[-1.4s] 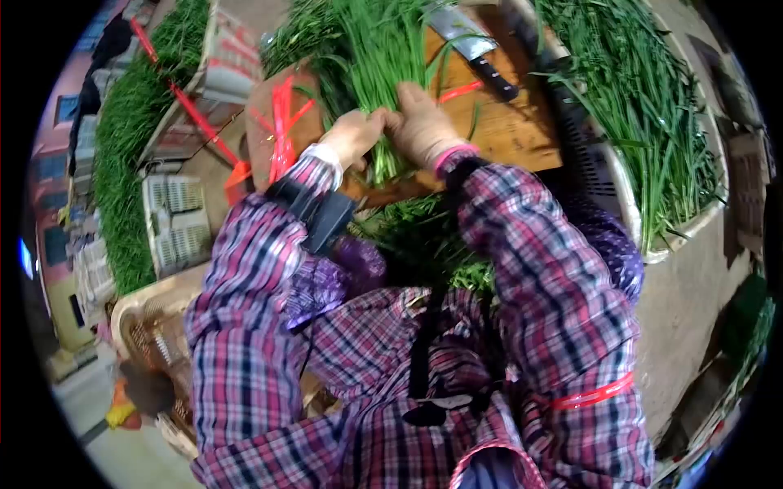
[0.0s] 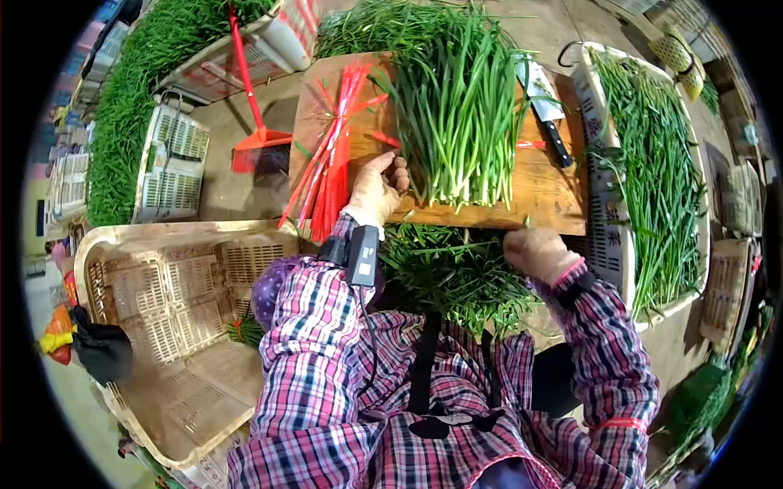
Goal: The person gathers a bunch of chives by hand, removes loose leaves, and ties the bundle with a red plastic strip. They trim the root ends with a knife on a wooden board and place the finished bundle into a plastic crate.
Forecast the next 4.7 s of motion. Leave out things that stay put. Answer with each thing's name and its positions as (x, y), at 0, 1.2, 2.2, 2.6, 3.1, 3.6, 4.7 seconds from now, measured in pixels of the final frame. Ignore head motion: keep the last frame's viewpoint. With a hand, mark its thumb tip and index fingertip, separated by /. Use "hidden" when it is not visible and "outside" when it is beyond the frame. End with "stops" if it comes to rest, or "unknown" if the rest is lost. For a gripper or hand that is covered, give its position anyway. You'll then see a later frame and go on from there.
red plastic strip: (529, 144) hidden (401, 152) (400, 138) (399, 139) (396, 142) (448, 140)
left hand: (389, 147)/(393, 150) (395, 133)/(401, 145) (402, 148)/(413, 152) (406, 138)/(410, 145) (409, 137)/(412, 142) (402, 136)/(397, 142) (410, 123)/(408, 128)
right hand: (508, 252)/(511, 244) (534, 154)/(530, 141) (554, 153)/(550, 148) (539, 154)/(541, 136) (521, 167)/(527, 162) (532, 162)/(535, 164) (459, 149)/(459, 144)

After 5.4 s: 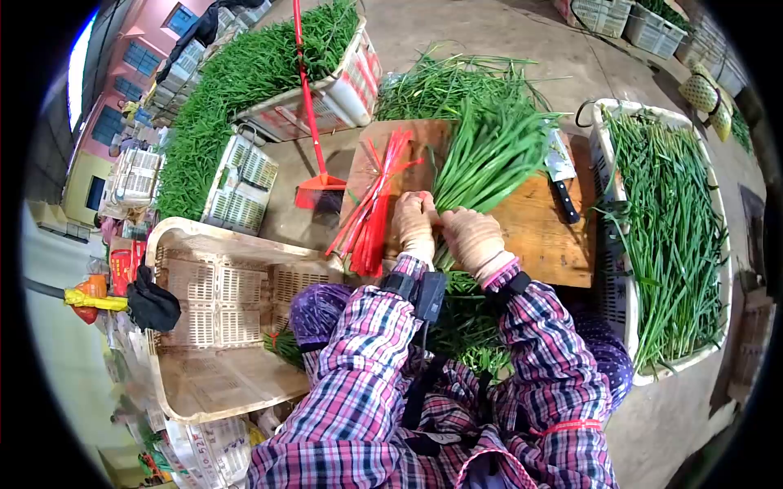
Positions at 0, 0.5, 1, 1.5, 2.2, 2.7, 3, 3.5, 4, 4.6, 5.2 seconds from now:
bunch of green chives: (480, 169) (536, 199) (541, 206) (540, 200) (534, 193) (530, 180) (554, 183) (545, 194) (531, 218) (529, 213) (534, 205)
red plastic strip: (436, 218) (454, 207) (459, 198) (457, 196) (461, 216) (472, 235) (473, 241) (475, 251) (477, 261) (472, 253) (472, 256)
left hand: (428, 191)/(425, 195) (455, 194)/(455, 195) (453, 197)/(451, 196) (451, 199)/(450, 197) (455, 212)/(455, 204) (465, 218)/(461, 217) (474, 247)/(475, 243) (489, 252)/(497, 231) (470, 239)/(469, 233) (473, 237)/(467, 231) (463, 238)/(458, 235)
right hand: (446, 224)/(448, 219) (458, 215)/(459, 209) (464, 200)/(470, 196) (460, 198)/(467, 196) (460, 198)/(461, 191) (460, 208)/(461, 203) (464, 223)/(459, 216) (443, 223)/(442, 215) (459, 276)/(465, 275) (462, 256)/(468, 257) (481, 240)/(484, 233)

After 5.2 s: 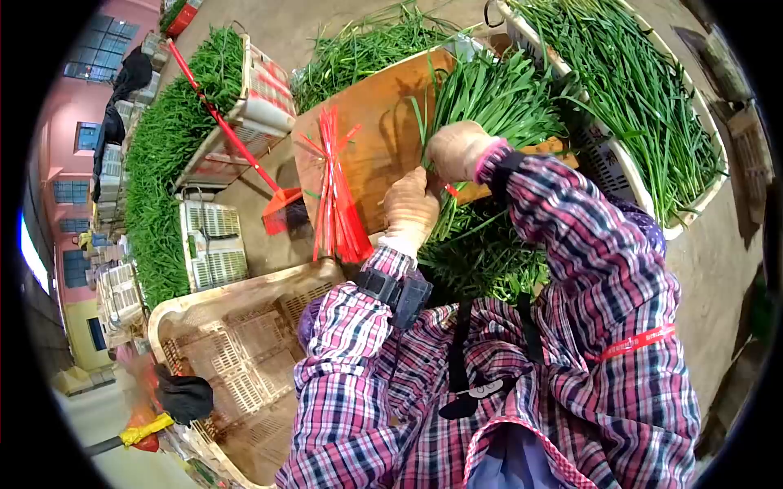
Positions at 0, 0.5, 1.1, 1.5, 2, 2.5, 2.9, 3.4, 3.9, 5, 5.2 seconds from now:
bunch of green chives: (483, 112) (458, 121) (467, 130) (470, 119) (480, 127) outside (385, 52) (380, 160) (372, 146) (355, 166) (354, 166)
red plastic strip: (448, 188) (421, 174) (418, 170) (427, 176) (447, 211) (448, 129) (419, 145) (400, 156) hidden hidden hidden
cleaver with black handle: (465, 49) (465, 49) (465, 49) (465, 49) (465, 49) (465, 49) (465, 49) (465, 49) (483, 69) (457, 172) (459, 175)
left hand: (430, 176)/(424, 176) (446, 213)/(448, 200) (406, 161)/(404, 164) (403, 146)/(396, 140) (462, 174)/(441, 172) (452, 87)/(429, 77) (434, 135)/(420, 130) (410, 201)/(422, 210) (429, 166)/(418, 104) (432, 164)/(414, 125) (429, 164)/(415, 125)
right hand: (449, 169)/(449, 162) (451, 131)/(450, 126) (430, 169)/(433, 167) (481, 164)/(481, 175) (464, 178)/(469, 169) (457, 93)/(463, 21) (446, 114)/(440, 74) (493, 85)/(496, 58) (509, 96)/(510, 78) (476, 212)/(480, 177) (475, 214)/(478, 182)

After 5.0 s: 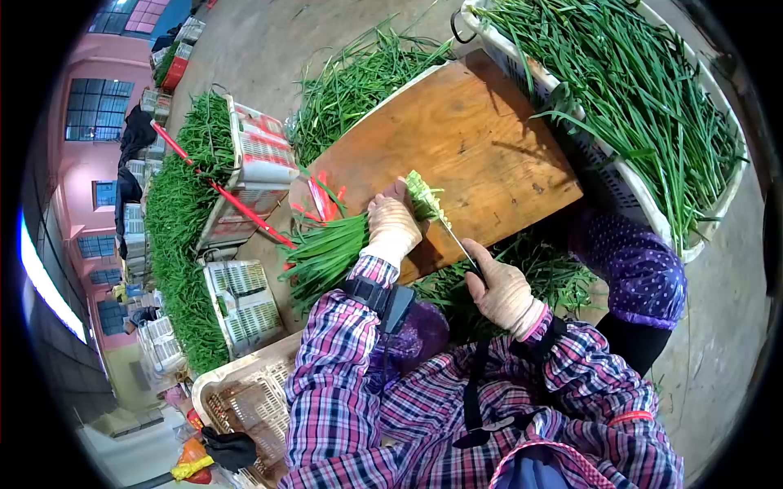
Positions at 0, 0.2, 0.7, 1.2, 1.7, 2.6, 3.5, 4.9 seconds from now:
bunch of green chives: (345, 242) (345, 240) (344, 240) (344, 236) (345, 240) (295, 307) (282, 419) (359, 385)
red plastic strip: hidden hidden hidden hidden hidden hidden (273, 421) (343, 399)
cleaver with black handle: (448, 230) (451, 232) (435, 218) (430, 200) (420, 186) (479, 177) hidden hidden
chive root trimmings: hidden hidden (439, 182) (439, 182) (439, 182) (487, 172) hidden hidden
left hand: (425, 220)/(399, 181) (422, 218)/(401, 180) (423, 216)/(392, 192) (415, 215)/(396, 184) (421, 214)/(398, 181) (318, 256)/(260, 222) (293, 416)/(287, 399) (351, 388)/(343, 403)
right hand: (469, 275)/(470, 236) (468, 277)/(469, 241) (454, 254)/(456, 225) (450, 236)/(453, 217) (438, 221)/(441, 212) (495, 218)/(502, 188) (282, 431)/(260, 412) (377, 272)/(372, 250)

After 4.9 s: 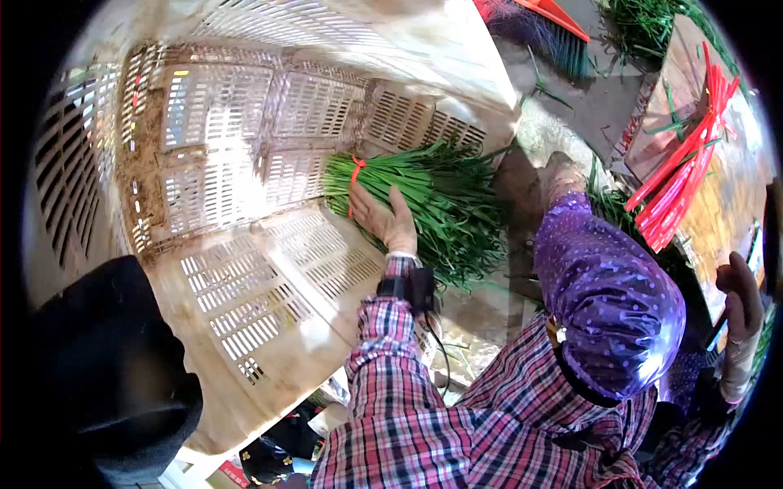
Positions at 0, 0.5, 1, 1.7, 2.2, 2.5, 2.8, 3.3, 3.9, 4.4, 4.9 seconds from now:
bunch of green chives: (416, 196) (410, 195) (393, 186) (370, 180) (352, 176) stops
red plastic strip: (355, 177) (353, 187) (351, 198) hidden hidden hidden hidden hidden hidden hidden (526, 386)
cleaver with black handle: hidden hidden (734, 308) (734, 308) (734, 308) (734, 308) (734, 308) (734, 308) (734, 308) (736, 304) (741, 246)
red plastic strip: hidden hidden hidden hidden hidden (717, 329) hidden (688, 434) (709, 352) (736, 219) (721, 197)
left hand: (392, 182)/(350, 184) (383, 151)/(367, 138) (420, 216)/(423, 220) (719, 169)/(706, 149) (710, 167)/(698, 164) (713, 173)/(699, 162) (768, 258)/(756, 239) (730, 403)/(723, 394) (723, 367)/(725, 346) (751, 232)/(734, 237) (738, 208)/(724, 213)
right hand: (731, 289)/(735, 253) (721, 307)/(726, 275) (664, 368)/(658, 368) (686, 216)/(692, 176) (672, 254)/(672, 243) (719, 386)/(711, 378) unknown

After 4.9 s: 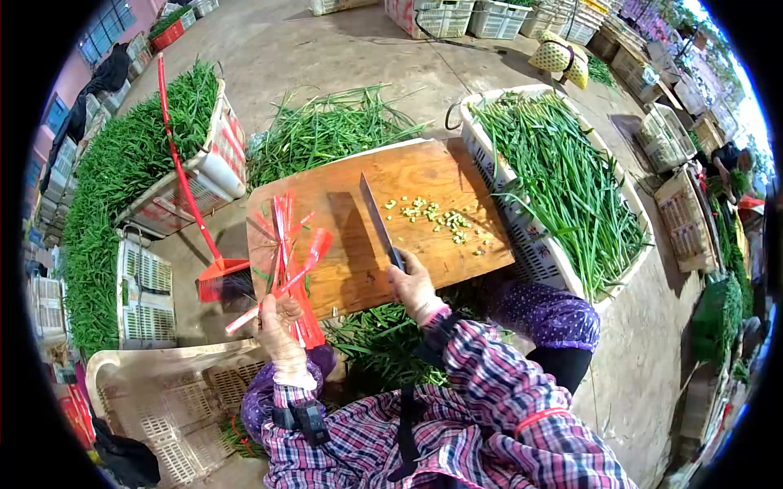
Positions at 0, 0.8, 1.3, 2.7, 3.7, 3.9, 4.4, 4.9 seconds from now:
cleaver with black handle: (382, 230) (435, 212) (429, 210) stops
red plastic strip: (291, 281) (325, 265) (345, 224) (377, 223) stops
bunch of green chives: hidden hidden hidden (589, 213) (590, 205) (565, 203) (566, 220) (568, 228)
left hand: (265, 295)/(280, 296) (290, 278)/(301, 282) (309, 239)/(318, 249) (581, 249)/(586, 248) (589, 245)/(583, 248) (590, 241)/(588, 243) (577, 243)/(579, 249) (578, 245)/(578, 248)
right hand: (390, 265)/(394, 246) (451, 247)/(459, 233) (596, 246)/(607, 250) (595, 253)/(610, 220) (607, 249)/(614, 221) (593, 264)/(596, 228) (622, 263)/(623, 236) (597, 269)/(592, 276)

